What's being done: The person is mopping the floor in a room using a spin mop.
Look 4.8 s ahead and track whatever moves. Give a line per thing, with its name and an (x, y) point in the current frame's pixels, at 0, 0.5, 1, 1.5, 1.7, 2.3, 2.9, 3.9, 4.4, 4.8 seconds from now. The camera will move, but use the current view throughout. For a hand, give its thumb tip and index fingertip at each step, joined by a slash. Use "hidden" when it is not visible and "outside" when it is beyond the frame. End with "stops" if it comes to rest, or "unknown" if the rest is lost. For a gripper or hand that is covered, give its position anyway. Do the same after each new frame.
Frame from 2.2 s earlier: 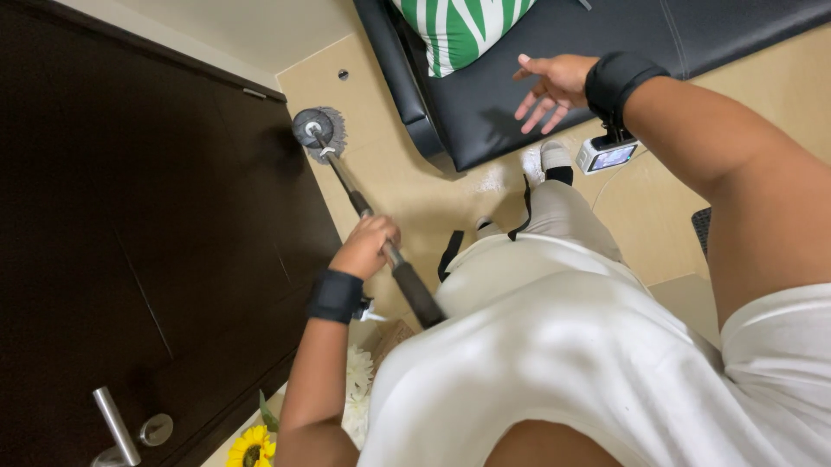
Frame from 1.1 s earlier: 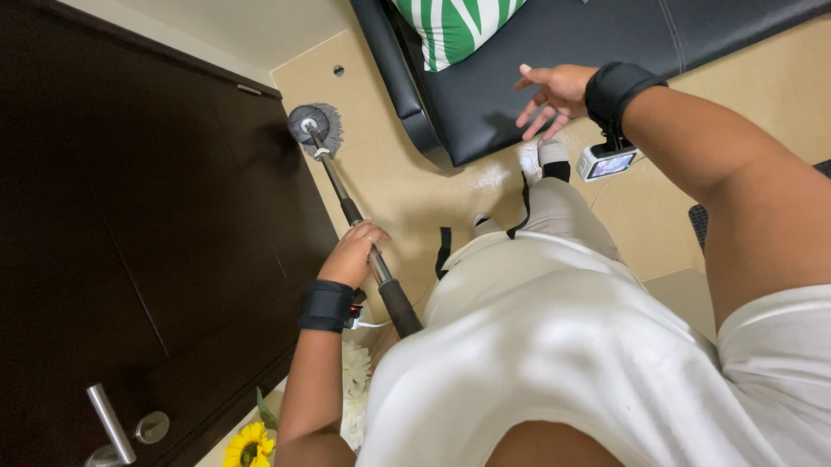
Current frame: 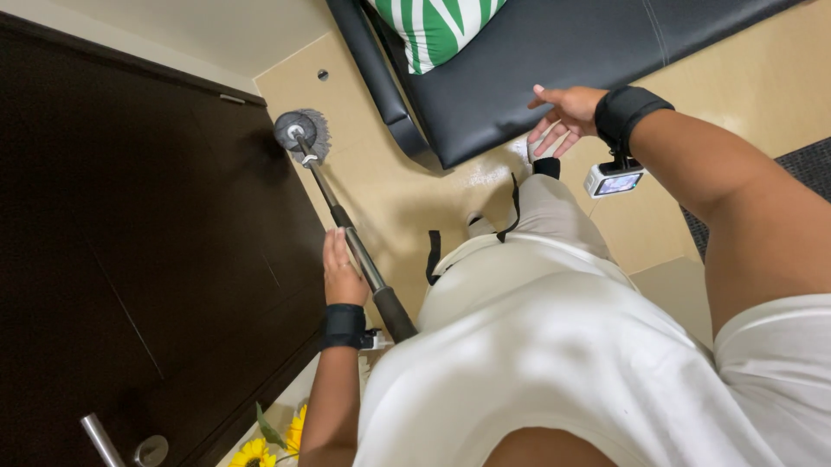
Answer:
spin mop with grey head and metal handle: (340, 215) (356, 179) (432, 163) (528, 111) (533, 116) (608, 117) (710, 91) (788, 10) outside outside
left hand: (361, 266)/(340, 230) (379, 212)/(377, 195) (458, 178)/(454, 164) (537, 140)/(527, 129) (546, 141)/(535, 127) (627, 144)/(613, 125) (736, 106)/(723, 94) (814, 34)/(791, 29) outside outside
right hand: (538, 87)/(532, 105) (540, 75)/(533, 93) (632, 85)/(595, 90) (714, 81)/(661, 97) (727, 94)/(694, 109) (824, 88)/(792, 102) outside outside outside outside

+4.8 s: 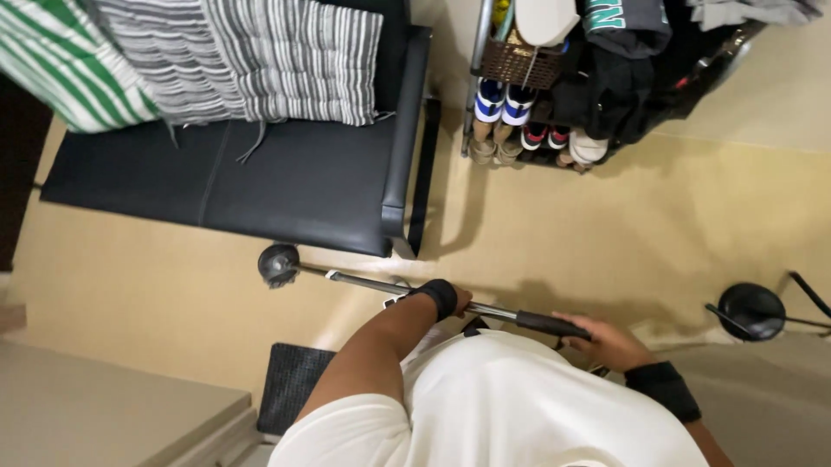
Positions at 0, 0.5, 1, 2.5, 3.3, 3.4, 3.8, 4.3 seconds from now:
spin mop with grey head and metal handle: (400, 289) (397, 295) (259, 290) (64, 306) (91, 304) (88, 309) (94, 315) (126, 322)
left hand: (461, 319)/(462, 307) (451, 319)/(450, 313) (322, 312)/(320, 314) (139, 312)/(148, 310) (145, 329)/(166, 314) (145, 329)/(162, 318) (152, 334)/(169, 324) (202, 342)/(208, 343)
right hand: (567, 344)/(553, 315) (554, 340)/(541, 318) (367, 340)/(368, 318) (125, 350)/(118, 323) (172, 354)/(169, 338) (175, 356)/(171, 340) (207, 370)/(202, 351) (214, 393)/(208, 372)

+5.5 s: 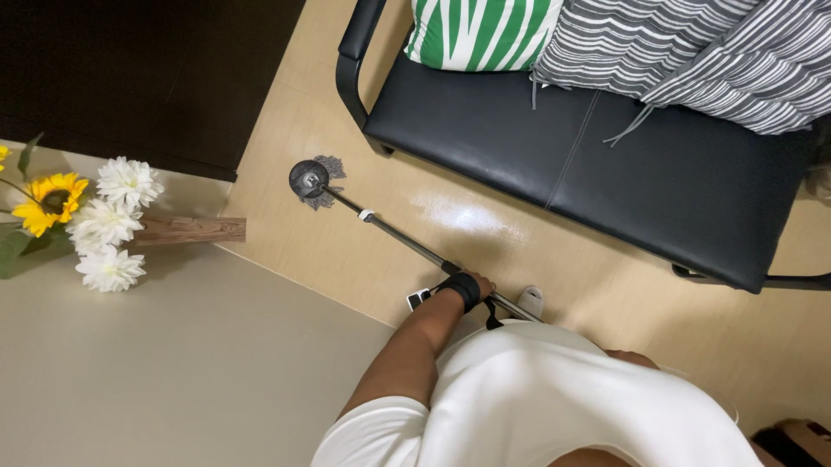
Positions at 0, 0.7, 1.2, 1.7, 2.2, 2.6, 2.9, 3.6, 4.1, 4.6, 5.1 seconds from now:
spin mop with grey head and metal handle: (435, 259) (434, 259) (414, 221) (388, 172) (391, 168) (410, 172) (418, 176) (424, 181) (426, 185) (432, 184) (502, 202)
left hand: (484, 293)/(487, 292) (482, 292)/(486, 291) (455, 246)/(464, 235) (435, 210)/(435, 175) (441, 205)/(434, 173) (465, 209)/(450, 178) (466, 211)/(454, 180) (467, 211)/(461, 180) (455, 218)/(463, 188) (480, 217)/(482, 183) (549, 236)/(558, 210)
right hand: (620, 389)/(600, 355) (579, 335)/(563, 302) (555, 287)/(538, 254) (490, 207)/(480, 182) (492, 206)/(482, 182) (508, 216)/(498, 191) (510, 218)/(501, 194) (522, 216)/(511, 192) (522, 229)/(511, 203) (532, 222)/(521, 197) (624, 247)/(605, 222)

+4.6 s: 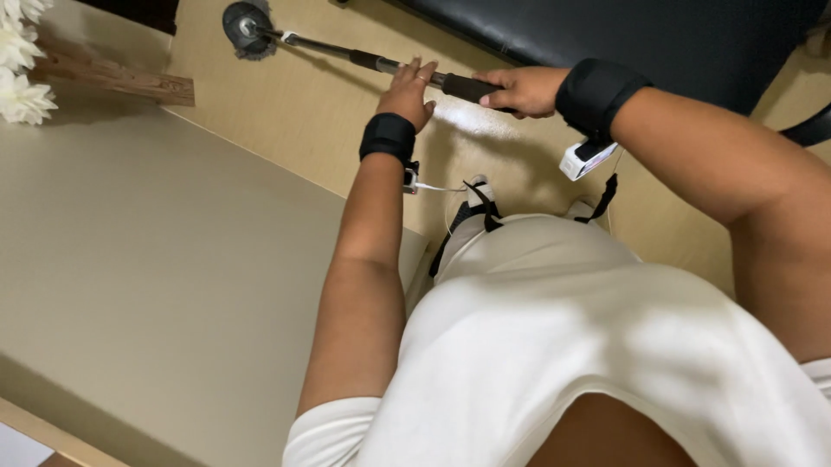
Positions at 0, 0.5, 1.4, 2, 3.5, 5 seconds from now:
spin mop with grey head and metal handle: (364, 58) (451, 80) (437, 71) (349, 37) (333, 23) (737, 260)
left hand: (430, 104)/(432, 59) (509, 126)/(521, 91) (496, 98)/(495, 77) (416, 52)/(410, 33) (404, 32)/(398, 10) (725, 278)/(733, 256)
right hand: (482, 103)/(474, 73) (591, 133)/(574, 103) (568, 111)/(548, 84) (467, 34)/(456, 22) (449, 7)/outside outside

